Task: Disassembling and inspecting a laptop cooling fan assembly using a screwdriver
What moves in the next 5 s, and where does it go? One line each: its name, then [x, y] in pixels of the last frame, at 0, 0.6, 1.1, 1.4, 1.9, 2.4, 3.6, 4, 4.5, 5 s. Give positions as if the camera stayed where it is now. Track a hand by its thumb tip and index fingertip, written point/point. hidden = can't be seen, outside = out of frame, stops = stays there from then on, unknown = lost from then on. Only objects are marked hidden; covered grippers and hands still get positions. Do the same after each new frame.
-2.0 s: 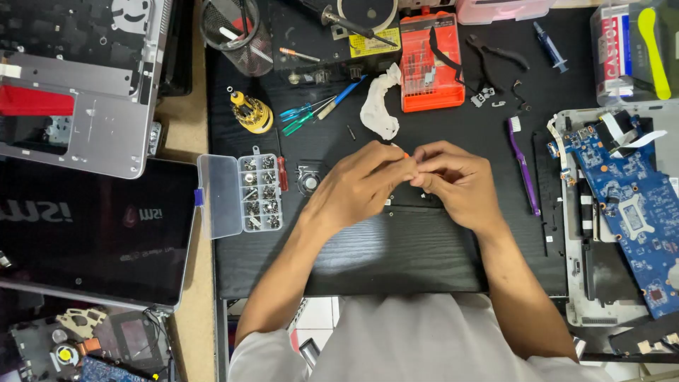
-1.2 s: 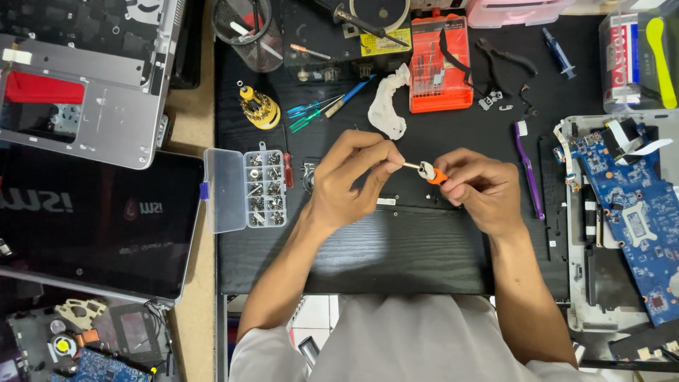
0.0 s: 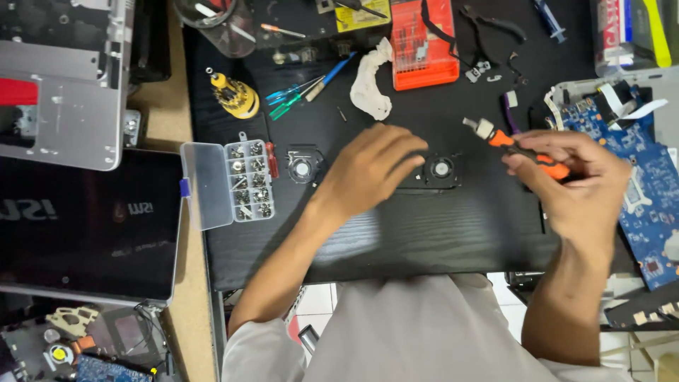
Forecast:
orange and black screwdriver: [522, 152] [514, 143] [508, 141] [506, 140] [505, 141] [503, 140] [503, 140] [477, 148] [481, 148] [461, 151]
small metal screwdriver bit: [469, 123] [457, 157] [455, 156] [452, 157] [452, 157] [452, 156] [452, 156] hidden hidden hidden
left hand: [422, 159]/[423, 147] [438, 194]/[446, 176] [438, 194]/[445, 175] [438, 194]/[445, 174] [438, 194]/[445, 174] [437, 194]/[445, 174] [437, 194]/[445, 175] [437, 193]/[446, 174] [438, 194]/[446, 174] [436, 195]/[447, 165]
right hand: [508, 156]/[525, 143] [499, 141]/[535, 129] [491, 140]/[525, 126] [488, 141]/[520, 126] [487, 142]/[520, 126] [486, 140]/[520, 124] [480, 143]/[527, 120] [457, 143]/[487, 151] [488, 163]/[485, 157] [463, 159]/[468, 148]

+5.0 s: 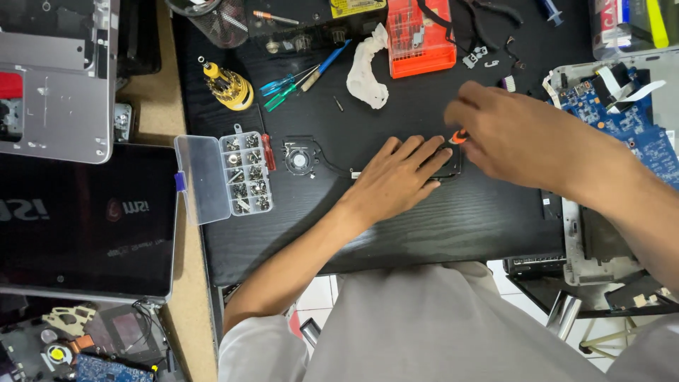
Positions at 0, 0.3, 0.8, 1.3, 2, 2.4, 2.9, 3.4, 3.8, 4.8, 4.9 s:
orange and black screwdriver: [460, 136] [455, 140] [462, 131] [461, 140] [461, 139] [456, 144] [462, 137] [474, 131] [512, 132] [505, 172] [503, 179]
left hand: [437, 181]/[447, 151] [437, 180]/[452, 150] [437, 180]/[452, 150] [436, 179]/[451, 152] [434, 180]/[451, 150] [435, 178]/[452, 150] [435, 178]/[452, 150] [437, 179]/[453, 150] [438, 179]/[454, 150] [438, 184]/[456, 136] [438, 184]/[456, 144]
right hand: [463, 143]/[468, 132] [479, 139]/[473, 142] [460, 140]/[457, 124] [465, 136]/[491, 135] [464, 132]/[495, 137] [475, 142]/[474, 153] [464, 131]/[496, 135] [468, 145]/[457, 124] [514, 142]/[496, 140] [501, 182]/[502, 160] [501, 188]/[498, 168]

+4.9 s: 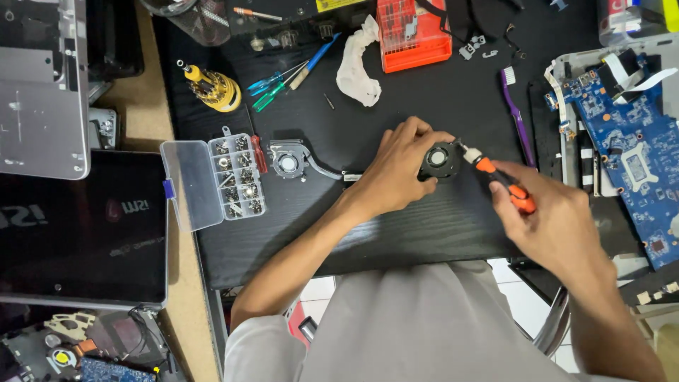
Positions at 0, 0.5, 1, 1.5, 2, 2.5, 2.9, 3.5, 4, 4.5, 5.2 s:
orange and black screwdriver: [500, 178] [489, 184] [488, 182] [477, 178] [474, 175] [484, 176] [478, 175] [477, 175] [479, 184] stops
right hand: [498, 188]/[495, 166] [486, 188]/[485, 169] [492, 184]/[485, 189] [478, 187]/[489, 202] [476, 184]/[481, 172] [474, 178]/[489, 169] [474, 177]/[484, 176] [486, 181]/[487, 179] [477, 187]/[479, 185] [479, 185]/[485, 170] [475, 191]/[480, 178]

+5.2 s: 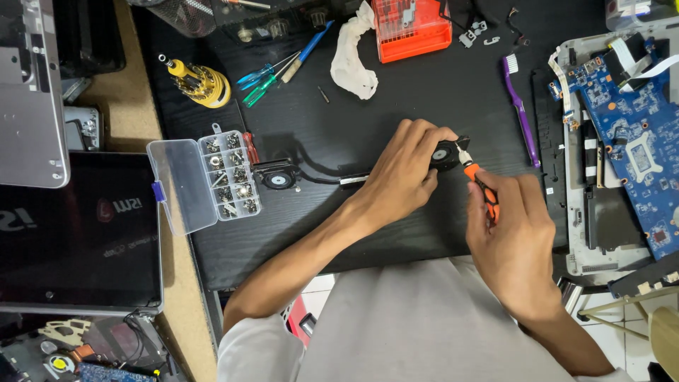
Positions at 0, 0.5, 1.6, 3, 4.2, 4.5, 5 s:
orange and black screwdriver: [482, 185] [481, 185] [484, 177] [480, 106] [439, 120] [428, 125] [427, 126]
laptop cooling fan and heatsink assembly: [354, 180] [355, 179] [354, 180] [321, 182] [345, 186] stops
left hand: [427, 170]/[454, 141] [428, 170]/[456, 141] [429, 172]/[454, 137] [428, 172]/[419, 129] [428, 170]/[417, 135] [410, 171]/[430, 147] [421, 169]/[441, 148]
right hand: [477, 188]/[481, 175] [477, 191]/[474, 173] [487, 178]/[485, 179] [470, 105]/[478, 105] [438, 116]/[476, 118] [436, 137]/[430, 121] [432, 120]/[461, 121]

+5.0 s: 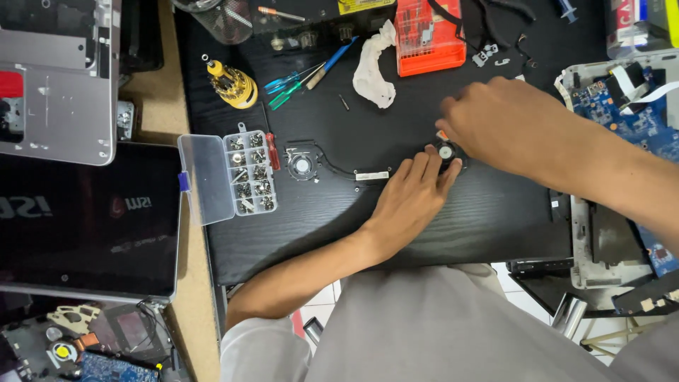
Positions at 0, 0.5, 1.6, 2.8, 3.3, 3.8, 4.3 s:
orange and black screwdriver: [442, 135] [444, 134] [450, 134] [518, 145] [510, 167] [513, 165] [557, 154]
small metal screwdriver bit: hidden hidden hidden [465, 141] [460, 146] [465, 142] [498, 132]
left hand: [435, 176]/[454, 157] [428, 179]/[452, 159] [425, 177]/[453, 158] [428, 141]/[442, 131] [422, 137]/[435, 140] [410, 111]/[416, 102] [385, 111]/[394, 109]
right hand: [448, 130]/[475, 132] [439, 140]/[449, 120] [476, 132]/[452, 133] [520, 154]/[511, 135] [508, 170]/[510, 159] [513, 169]/[518, 158] [543, 150]/[560, 142]

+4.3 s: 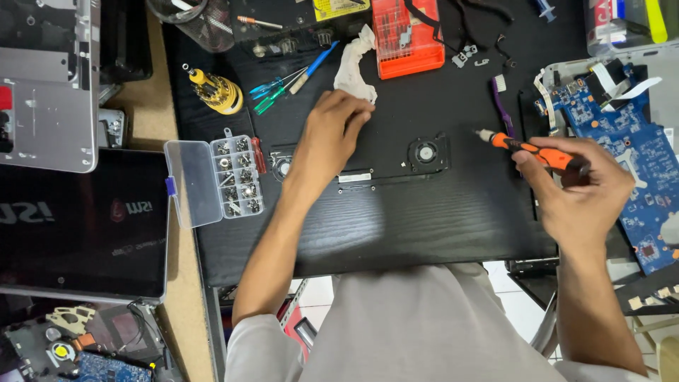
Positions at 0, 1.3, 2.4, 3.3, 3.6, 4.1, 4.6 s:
orange and black screwdriver: [534, 152] [515, 139] [499, 134] [494, 171] [494, 171] [481, 171] [464, 172]
laptop cooling fan and heatsink assembly: [356, 177] [345, 179] [338, 178] [339, 178] [338, 179] [336, 180] [333, 184]
small metal screwdriver bit: [476, 132] [457, 149] [442, 144] [439, 177] [439, 178] hidden hidden
left hand: [365, 113]/[373, 110] [439, 186]/[428, 144] [433, 188]/[428, 141] [431, 175]/[435, 146] [431, 176]/[436, 147] [430, 175]/[431, 151] [432, 177]/[435, 147]
right hand: [520, 148]/[536, 140] [495, 141]/[530, 140] [467, 139]/[521, 125] [466, 175]/[510, 170] [463, 175]/[510, 169] [450, 174]/[501, 155] [450, 169]/[474, 169]

